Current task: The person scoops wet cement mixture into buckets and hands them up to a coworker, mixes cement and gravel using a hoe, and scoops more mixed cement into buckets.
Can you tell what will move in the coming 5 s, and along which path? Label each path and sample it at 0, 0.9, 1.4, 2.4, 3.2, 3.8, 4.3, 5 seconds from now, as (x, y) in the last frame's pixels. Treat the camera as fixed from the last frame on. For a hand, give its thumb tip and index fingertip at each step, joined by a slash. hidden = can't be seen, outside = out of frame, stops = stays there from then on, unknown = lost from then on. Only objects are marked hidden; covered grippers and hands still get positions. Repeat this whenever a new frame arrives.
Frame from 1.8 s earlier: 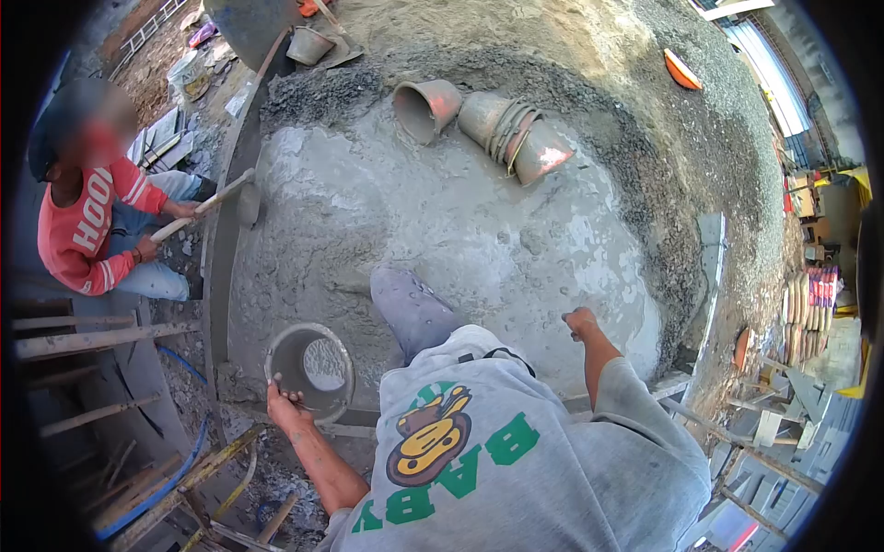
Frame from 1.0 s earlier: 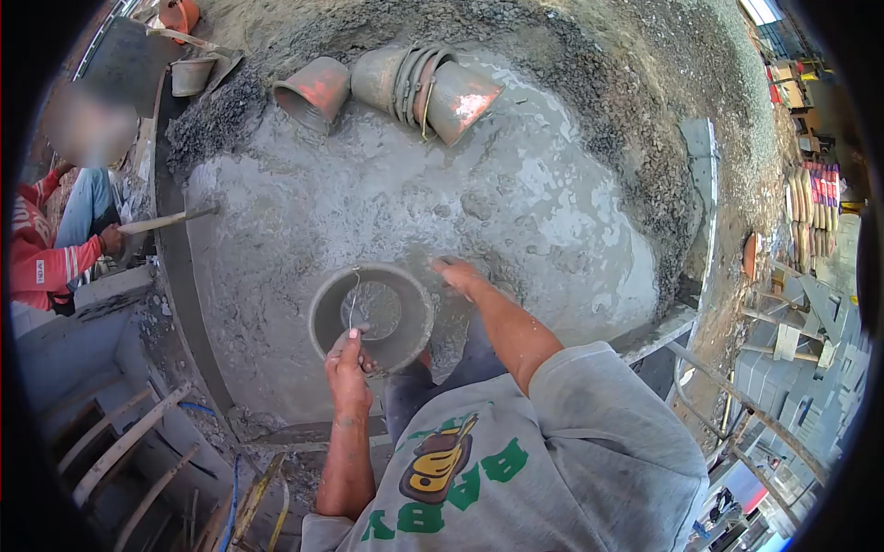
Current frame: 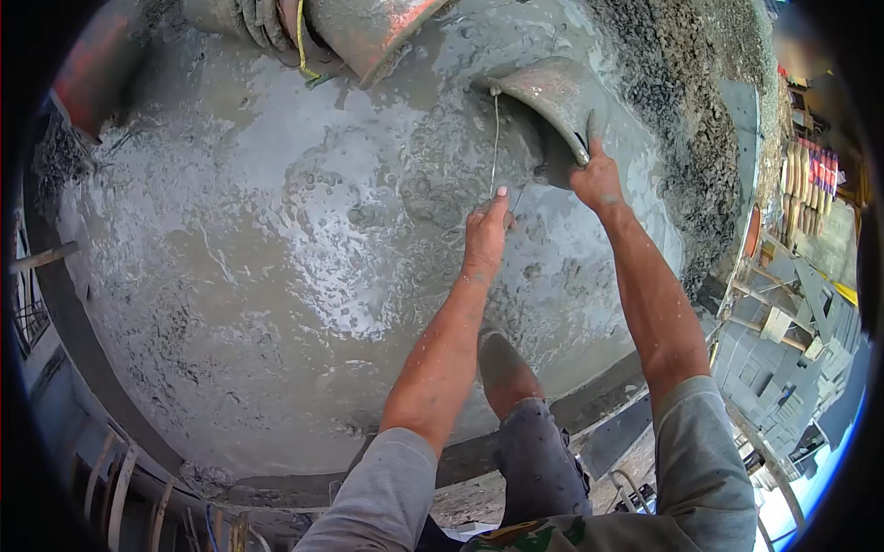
gray cement-coated bucket: (548, 113) outside hidden hidden hidden hidden hidden hidden
cement-coated bucket with bright orange patch: (376, 28) (376, 28) (376, 28) (376, 28) outside (431, 12) (277, 385) outside
right hand: (577, 171)/(587, 134) (346, 532)/(342, 507) unknown

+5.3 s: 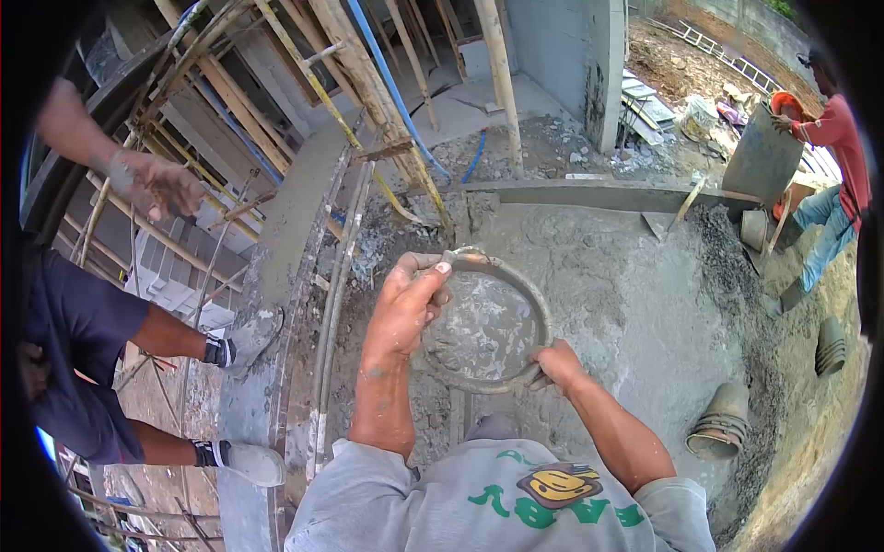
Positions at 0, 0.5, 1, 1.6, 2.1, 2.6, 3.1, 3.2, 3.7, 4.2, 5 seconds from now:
cement-coated bucket with bright orange patch: (481, 322) (348, 299) hidden hidden hidden hidden hidden hidden hidden hidden hidden
cement-coated bucket with yellow handle: (714, 439) (714, 439) (714, 439) (714, 439) (710, 451) (674, 496) (632, 422) (617, 417) (573, 397) (556, 394) (411, 301)
left hand: (442, 265)/(443, 263) (199, 210)/(214, 201) (372, 165)/(356, 160) (684, 439)/(680, 422) (693, 444)/(683, 443) (668, 475)/(656, 478) (601, 423)/(589, 430) (600, 417)/(588, 426) (613, 396)/(596, 399) (584, 379)/(566, 391) (404, 181)/(387, 182)
right hand: (528, 358)/(529, 351) (384, 282)/(385, 292) (640, 434)/(639, 435) (716, 484)/(726, 484) (713, 476)/(721, 476) (658, 511)/(668, 513) (617, 446)/(634, 438) (609, 445)/(620, 439) (586, 436)/(583, 438) (579, 437)/(578, 439) (478, 329)/(478, 323)

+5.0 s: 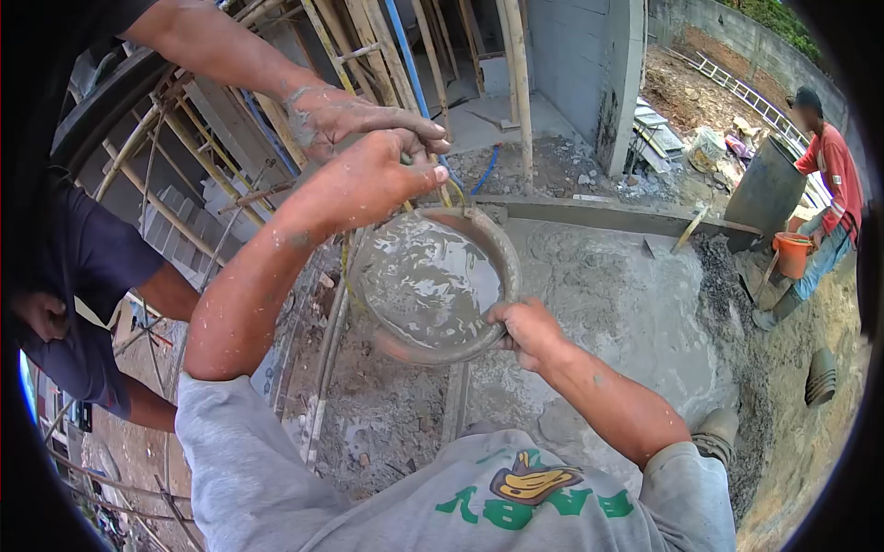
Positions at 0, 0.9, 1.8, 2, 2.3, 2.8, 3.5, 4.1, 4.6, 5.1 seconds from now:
cement-coated bucket with yellow handle: (434, 284) (285, 186) hidden hidden hidden hidden hidden hidden hidden hidden
gray cement-coated bucket: (710, 450) (710, 450) (710, 450) (710, 450) (703, 453) (659, 472) (601, 353) (625, 335) (648, 296) (597, 341)
left hand: (453, 167)/(432, 168) (173, 64)/(179, 52) (651, 493)/(645, 489) (601, 476)/(593, 473) (570, 484)/(559, 483) (614, 453)/(604, 436) (587, 333)/(585, 350) (649, 298)/(645, 312) (624, 319)/(622, 327) (607, 332)/(600, 341)
right hand: (491, 317)/(490, 313) (529, 322)/(536, 310) (649, 547)/(647, 548) (704, 488)/(710, 486) (716, 464)/(719, 460) (691, 462)/(694, 459) (635, 365)/(640, 362) (648, 344)/(645, 350) (653, 309)/(658, 293) (618, 360)/(621, 353)

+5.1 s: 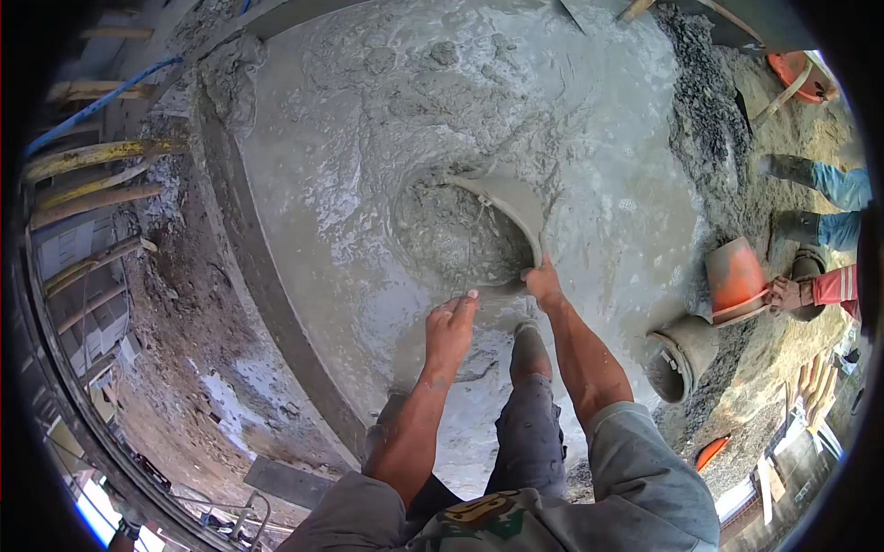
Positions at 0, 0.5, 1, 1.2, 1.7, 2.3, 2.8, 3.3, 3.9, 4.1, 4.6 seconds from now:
gray cement-coated bucket: (481, 232) (371, 344) outside hidden hidden hidden hidden hidden hidden hidden hidden
gray cement-coated bucket: (677, 362) (677, 362) (677, 362) (677, 362) (677, 362) (677, 362) (677, 362) (680, 356) (676, 388) (666, 375) (624, 249)
left hand: (481, 301)/(470, 310) (364, 404)/(373, 406) (147, 551)/outside unknown
right hand: (529, 274)/(534, 250) (448, 343)/(460, 318) outside/(231, 543) unknown

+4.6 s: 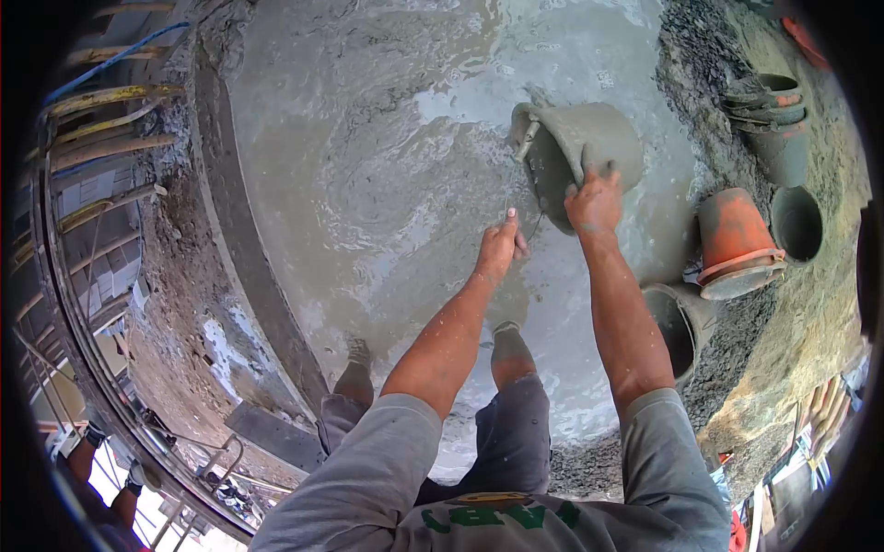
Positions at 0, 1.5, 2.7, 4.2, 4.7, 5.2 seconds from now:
gray cement-coated bucket: (576, 159) (128, 489) hidden hidden hidden hidden
gray cement-coated bucket: (677, 328) (677, 328) (677, 328) (422, 51) (390, 198) (333, 330)
left hand: (513, 213)/(519, 245) (92, 488)/(103, 487) (99, 432)/(103, 403) (356, 147)/(373, 166) (332, 284)/(342, 304) (227, 387)/(250, 388)
right hand: (576, 191)/(592, 151) (163, 493)/(148, 469) (280, 375)/(310, 352) (423, 92)/(422, 50) (403, 232)/(396, 198) (367, 357)/(370, 349)

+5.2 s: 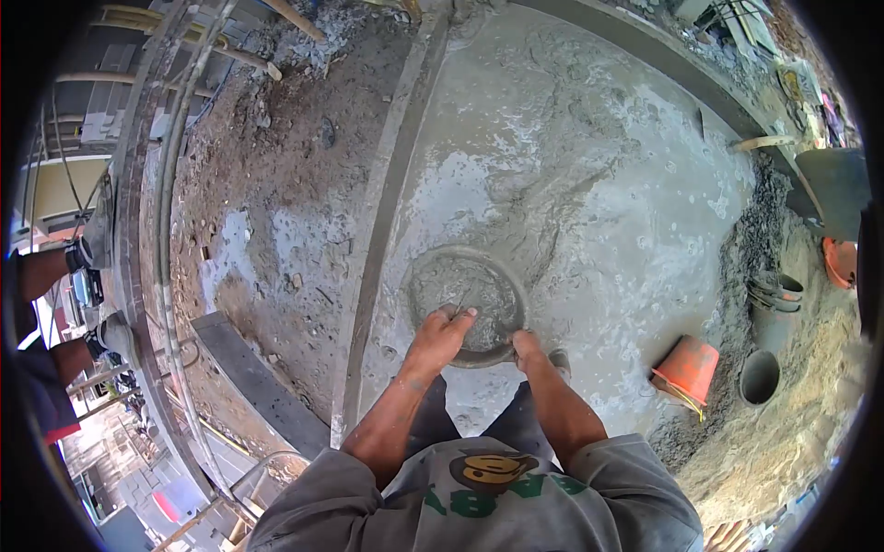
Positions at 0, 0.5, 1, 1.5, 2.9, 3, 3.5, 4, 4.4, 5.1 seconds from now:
gray cement-coated bucket: (466, 304) hidden (45, 307) hidden hidden hidden hidden hidden hidden hidden
cement-coated pale orange bucket: (695, 381) (695, 381) (695, 381) (695, 381) (624, 270) (623, 215) (555, 131) (506, 236) (468, 278) (398, 233)
right hand: (507, 337)/(507, 332) (202, 324)/(230, 319) (32, 253)/(40, 230) (579, 348)/(579, 343) (683, 302)/(685, 301) (668, 252)/(674, 249) (562, 158)/(576, 136) (519, 273)/(534, 247) (514, 298)/(512, 298) (443, 295)/(441, 280)

